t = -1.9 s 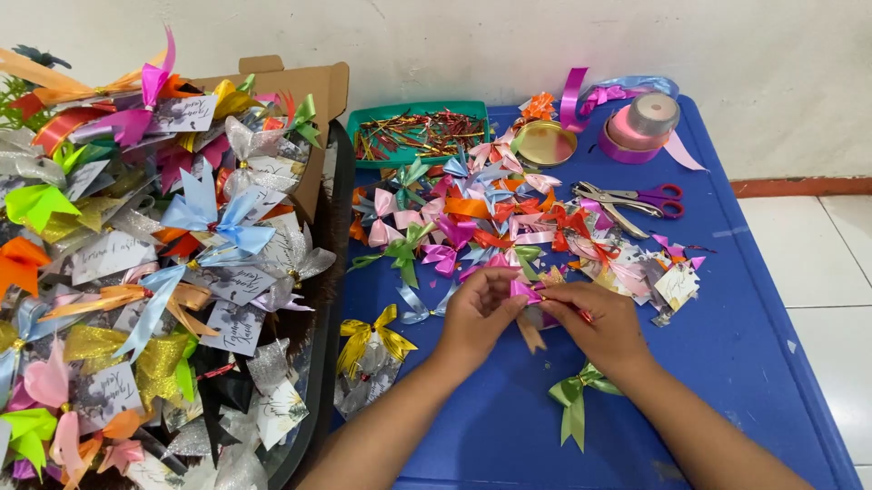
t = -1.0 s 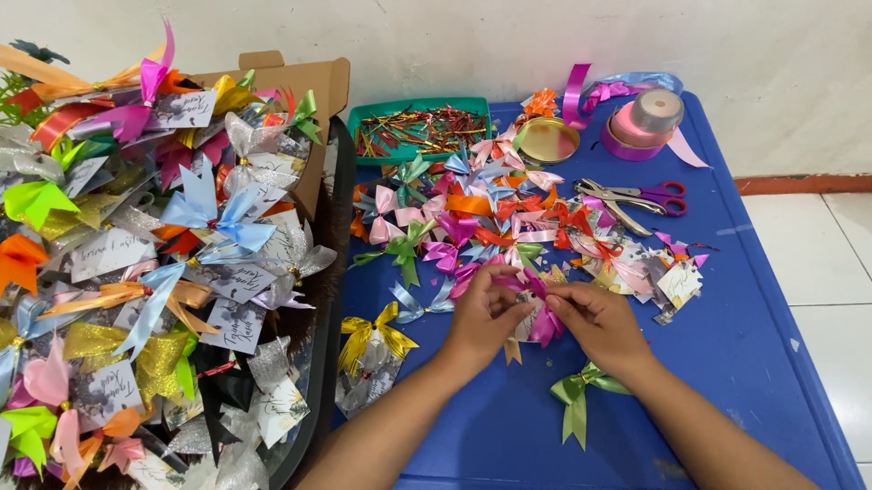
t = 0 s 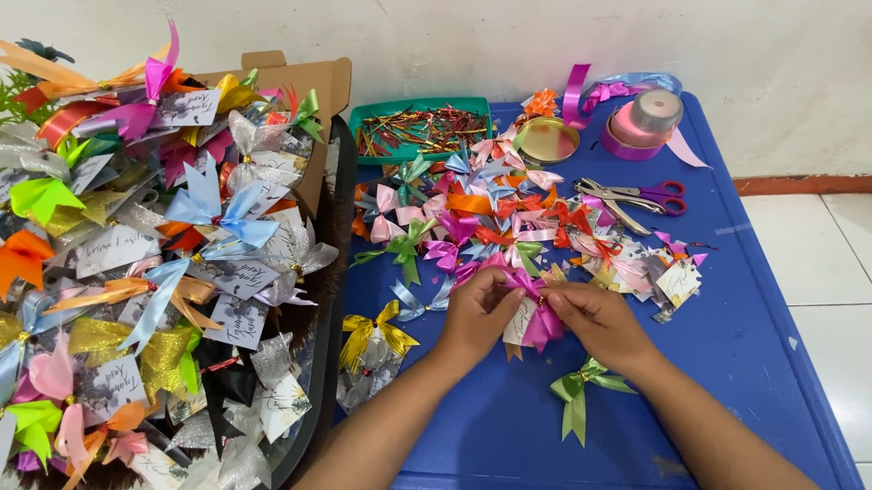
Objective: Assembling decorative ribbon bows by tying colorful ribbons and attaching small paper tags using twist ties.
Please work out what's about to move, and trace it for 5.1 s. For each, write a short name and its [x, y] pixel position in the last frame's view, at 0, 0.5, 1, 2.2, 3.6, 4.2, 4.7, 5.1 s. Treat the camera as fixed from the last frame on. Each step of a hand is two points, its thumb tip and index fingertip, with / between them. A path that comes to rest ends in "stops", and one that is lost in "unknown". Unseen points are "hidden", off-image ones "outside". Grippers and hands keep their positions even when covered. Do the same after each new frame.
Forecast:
left hand: [523, 291]/[521, 288] [527, 295]/[526, 290] [527, 304]/[525, 299] [530, 305]/[514, 277] [538, 315]/[546, 294] [535, 316]/[539, 308] [537, 307]/[538, 312] [531, 305]/[530, 312]
right hand: [552, 293]/[532, 292] [549, 299]/[542, 288] [552, 300]/[543, 298] [547, 304]/[547, 275] [553, 296]/[549, 284] [549, 309]/[549, 292] stops

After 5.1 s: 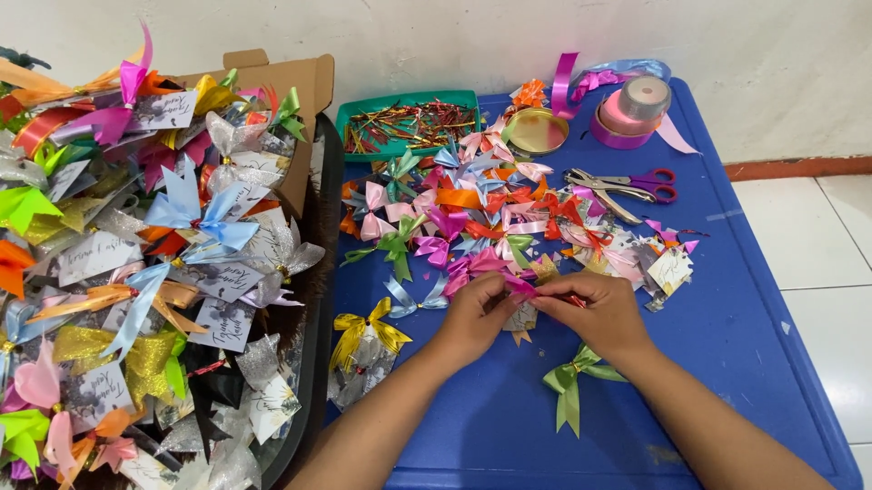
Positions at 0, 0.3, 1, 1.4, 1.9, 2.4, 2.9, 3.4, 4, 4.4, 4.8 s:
magenta ribbon bow with paper tag: [522, 295] [522, 294] [520, 296] [527, 298] [519, 290] [522, 279] [527, 276] [525, 279] [552, 255] stops
left hand: [520, 298]/[520, 305] [523, 309]/[524, 299] [514, 295]/[515, 266] [521, 297]/[515, 276] [503, 283]/[491, 267] [496, 275]/[487, 259] [525, 301]/[523, 292] [516, 310]/[504, 280] [578, 413]/[592, 387] [588, 430]/[604, 422] [578, 436]/[580, 436]
right hand: [534, 301]/[536, 289] [535, 301]/[536, 289] [531, 306]/[531, 289] [531, 310]/[529, 278] [542, 297]/[535, 291] [549, 287]/[554, 257] [541, 303]/[547, 261] [548, 297]/[546, 280] [559, 275]/[557, 272] stops

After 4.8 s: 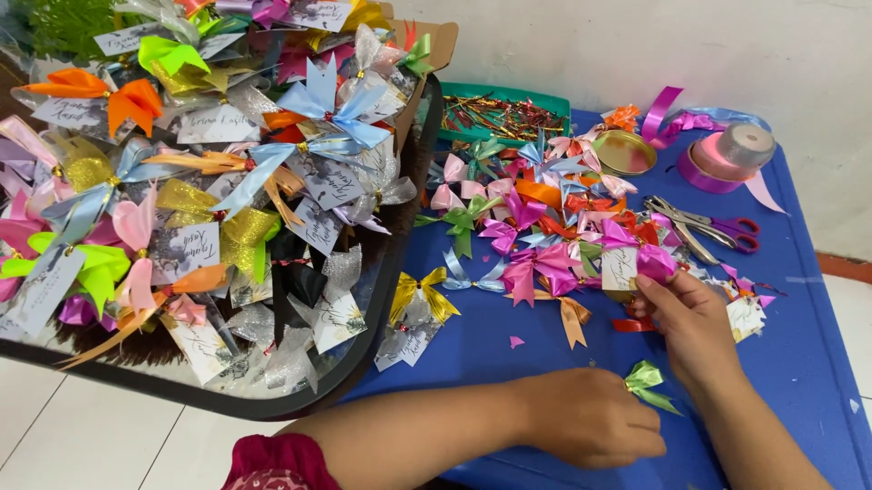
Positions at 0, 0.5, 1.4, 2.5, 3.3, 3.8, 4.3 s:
magenta ribbon bow with paper tag: [632, 260] [633, 259] [606, 276] [608, 280] [611, 286] [615, 287] [607, 283]
light green ribbon bow: [638, 385] [635, 387] [620, 382] stops
left hand: [639, 446]/[641, 447] [637, 444]/[630, 439] [590, 286]/[588, 285] [588, 287]/[593, 280] [592, 293]/[592, 301] [602, 293]/[595, 308] [585, 280]/[591, 289]
right hand: [640, 281]/[636, 277] [641, 281]/[638, 275] [610, 296]/[613, 287] [615, 311]/[624, 306] [619, 308]/[633, 319] [625, 312]/[623, 311] [617, 315]/[618, 317]

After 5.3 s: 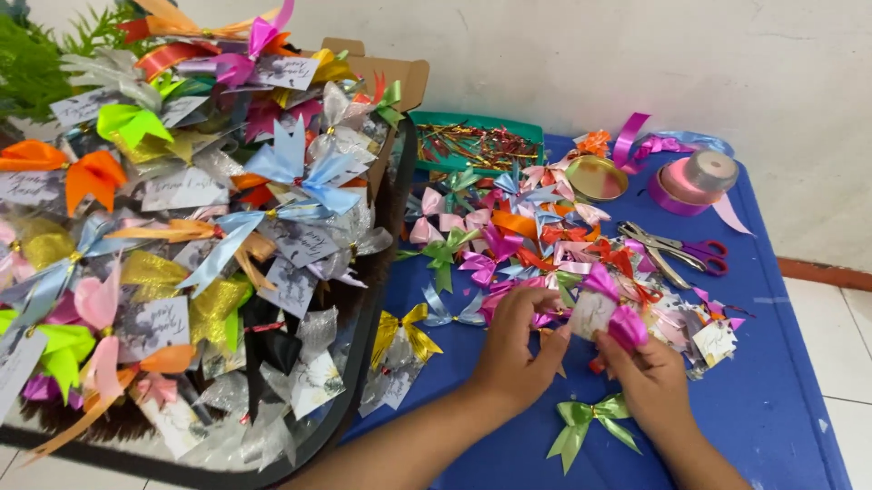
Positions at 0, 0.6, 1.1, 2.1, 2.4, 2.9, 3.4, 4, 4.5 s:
magenta ribbon bow with paper tag: [605, 309] [598, 306] [587, 312] [498, 362] [428, 324] [431, 307] [419, 336] stops
light blue ribbon bow: [454, 312] [454, 312] [454, 312] [454, 312] [454, 312] [454, 312] [454, 312] [453, 311] [576, 280]
left hand: [564, 326]/[563, 299] [594, 374]/[610, 355] [599, 388]/[617, 377] [616, 477]/[643, 474] [619, 469]/[648, 477] [614, 458]/[647, 466] [618, 461]/[648, 464] [615, 440]/[637, 439] [608, 399]/[623, 398]
right hand: [600, 343]/[592, 341] [603, 345]/[592, 338] [596, 351]/[593, 325] [523, 385]/[516, 373] [449, 341]/[447, 343] [447, 327]/[445, 328] [447, 364]/[461, 378] [473, 324]/[474, 310] [589, 279]/[585, 285]

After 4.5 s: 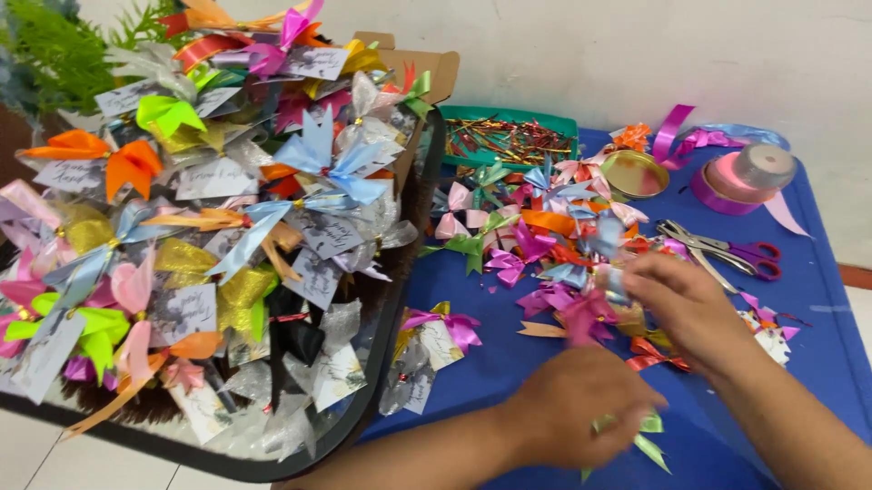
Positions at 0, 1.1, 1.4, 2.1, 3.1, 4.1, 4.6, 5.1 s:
light blue ribbon bow: [610, 279] [625, 332] [620, 332] [614, 344] [641, 366] [625, 351] [622, 358] [627, 366]
left hand: [644, 408]/[662, 407] [609, 329]/[611, 345] [606, 330]/[604, 320] [614, 344]/[607, 334] [627, 359]/[639, 348] [622, 352]/[623, 337] [624, 364]/[628, 348] [633, 373]/[630, 373]
right hand: [625, 279]/[620, 286] [634, 348]/[625, 335] [639, 349]/[631, 335] [628, 358]/[628, 342] [627, 353]/[621, 358] [636, 350]/[629, 351] [634, 356]/[633, 354] [639, 365]/[636, 366]

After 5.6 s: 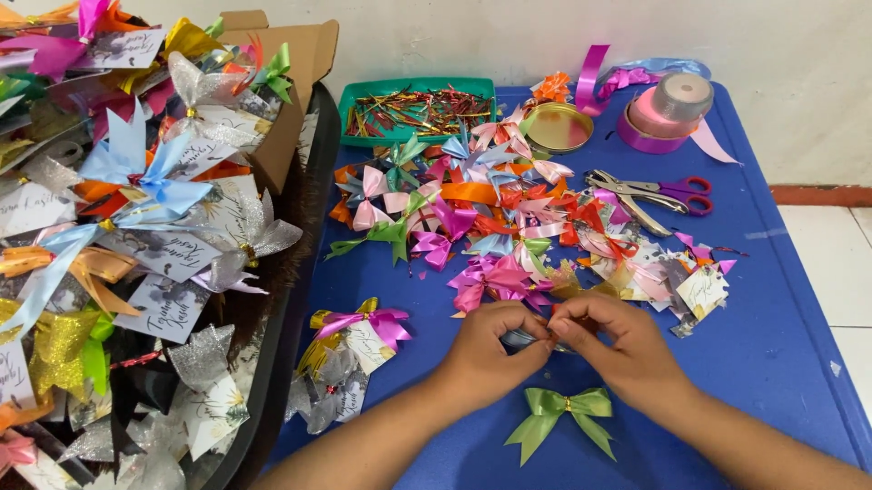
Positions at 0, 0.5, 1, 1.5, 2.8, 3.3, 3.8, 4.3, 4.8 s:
light blue ribbon bow: [541, 342] [552, 344] [509, 311] [518, 311] [522, 313] [537, 330] [547, 342] [542, 318] [543, 313]
small printed paper tag: [702, 290] [702, 290] [705, 280] [672, 243] [672, 236] [585, 288] [553, 302] [549, 327] [543, 335]
left hand: [551, 340]/[551, 344] [550, 346]/[554, 349] [525, 304]/[519, 306] [528, 306]/[524, 311] [530, 307]/[526, 314] [541, 317]/[536, 332] [547, 324]/[544, 341] [544, 316]/[526, 296] [542, 313]/[531, 294]
right hand: [557, 322]/[549, 328] [568, 321]/[562, 333] [668, 284]/[699, 272] [692, 232]/[686, 230] [657, 253]/[675, 213] [591, 292]/[577, 287] [570, 317]/[555, 292] [569, 323]/[557, 320] [561, 338]/[548, 347]

